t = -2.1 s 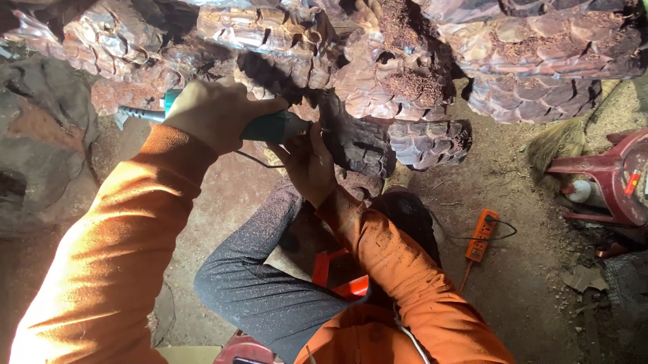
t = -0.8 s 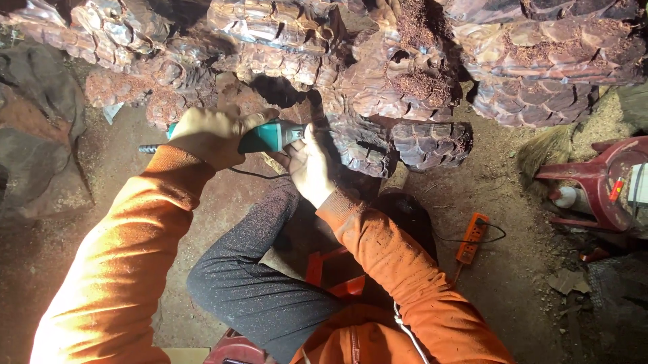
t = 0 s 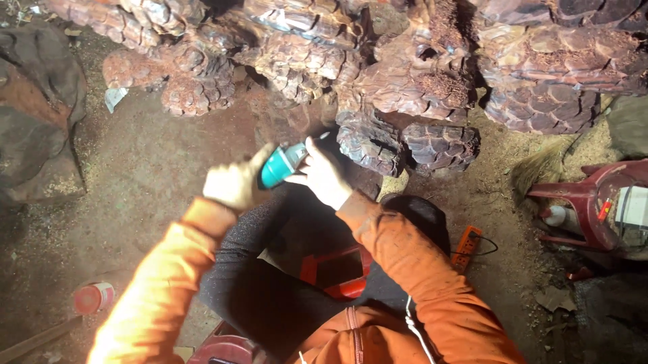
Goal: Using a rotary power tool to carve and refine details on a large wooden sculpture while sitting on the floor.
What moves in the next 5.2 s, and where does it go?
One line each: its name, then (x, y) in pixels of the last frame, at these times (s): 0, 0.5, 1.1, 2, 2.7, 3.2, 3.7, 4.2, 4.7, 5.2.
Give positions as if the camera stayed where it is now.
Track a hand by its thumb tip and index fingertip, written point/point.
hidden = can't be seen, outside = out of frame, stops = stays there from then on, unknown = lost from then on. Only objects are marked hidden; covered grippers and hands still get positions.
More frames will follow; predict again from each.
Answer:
teal rotary power tool: (275, 170) (320, 200) (324, 199) (321, 195) (323, 202) (333, 206) (336, 209) (340, 204) (344, 208) (342, 221)
left hand: (268, 193)/(272, 143) (336, 220)/(313, 174) (337, 218)/(314, 176) (333, 215)/(310, 170) (337, 222)/(313, 178) (344, 228)/(323, 182) (351, 229)/(323, 186) (352, 224)/(325, 180) (357, 228)/(326, 185) (356, 244)/(326, 200)
right hand: (311, 137)/(297, 144) (322, 149)/(312, 162) (334, 153)/(319, 170) (341, 149)/(322, 167) (338, 155)/(320, 173) (357, 157)/(336, 175) (357, 161)/(336, 179) (360, 158)/(341, 175) (358, 158)/(341, 173) (359, 174)/(337, 193)

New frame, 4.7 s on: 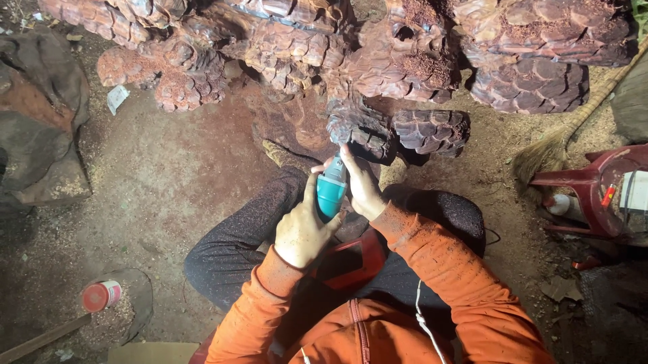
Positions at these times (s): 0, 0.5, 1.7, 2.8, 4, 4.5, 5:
teal rotary power tool: (330, 195) (329, 209) (304, 180) (342, 213) (384, 232) (425, 217) (423, 214)
left hand: (343, 215)/(313, 174) (342, 231)/(314, 189) (303, 207)/(292, 162) (360, 226)/(331, 187) (404, 243)/(367, 197) (452, 231)/(394, 183) (455, 227)/(396, 185)
right hand: (342, 145)/(326, 162) (343, 161)/(323, 181) (335, 149)/(322, 160) (340, 176)/(346, 192) (372, 181)/(369, 195) (397, 166)/(396, 182) (391, 158)/(391, 169)

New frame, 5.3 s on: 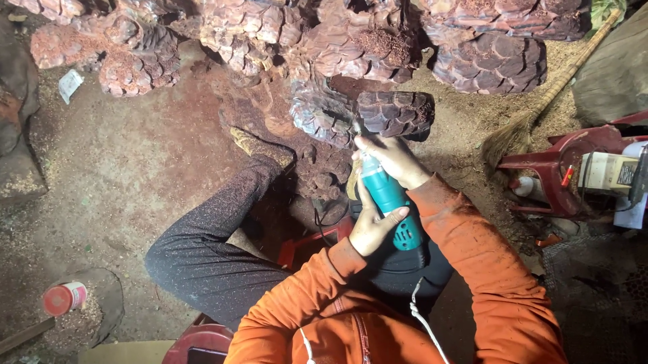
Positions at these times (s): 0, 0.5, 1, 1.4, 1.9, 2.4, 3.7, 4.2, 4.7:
teal rotary power tool: (387, 195) (389, 198) (389, 198) (388, 199) (392, 200) (389, 200) (390, 199) (375, 203) (363, 209)
left hand: (415, 206)/(358, 168) (417, 208)/(360, 168) (419, 207)/(361, 169) (416, 207)/(359, 169) (419, 210)/(360, 175) (415, 209)/(359, 177) (424, 214)/(355, 172) (400, 227)/(406, 232) (384, 237)/(387, 243)

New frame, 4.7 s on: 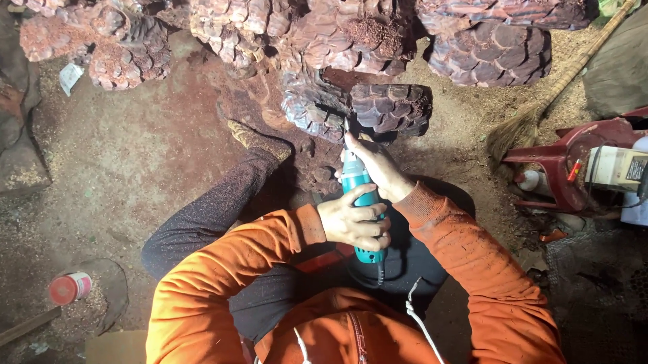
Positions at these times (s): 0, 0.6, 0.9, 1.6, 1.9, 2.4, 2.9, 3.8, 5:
teal rotary power tool: (361, 202) (360, 201) (361, 199) (402, 180) (403, 180) (404, 185) (400, 198) (391, 205) (386, 207)
left hand: (383, 230)/(386, 236) (382, 228)/(386, 235) (386, 227)/(389, 232) (444, 189)/(450, 199) (444, 188)/(450, 200) (442, 196)/(450, 206) (435, 213)/(440, 223) (422, 226)/(434, 230) (420, 229)/(430, 232)
right hand: (344, 137)/(343, 158) (342, 139)/(342, 161) (341, 137)/(341, 159) (378, 129)/(367, 149) (385, 133)/(374, 152) (420, 161)/(408, 176) (421, 170)/(409, 183) unknown

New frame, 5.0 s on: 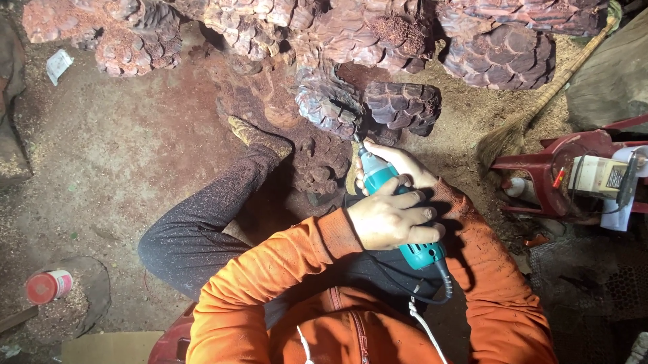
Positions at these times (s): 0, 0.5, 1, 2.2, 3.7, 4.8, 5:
teal rotary power tool: (396, 205) (395, 207) (368, 214) (349, 198) (355, 201) stops
left hand: (428, 227)/(440, 229) (429, 227)/(440, 230) (362, 222)/(357, 190) (373, 227)/(343, 178) (383, 227)/(345, 180) stops

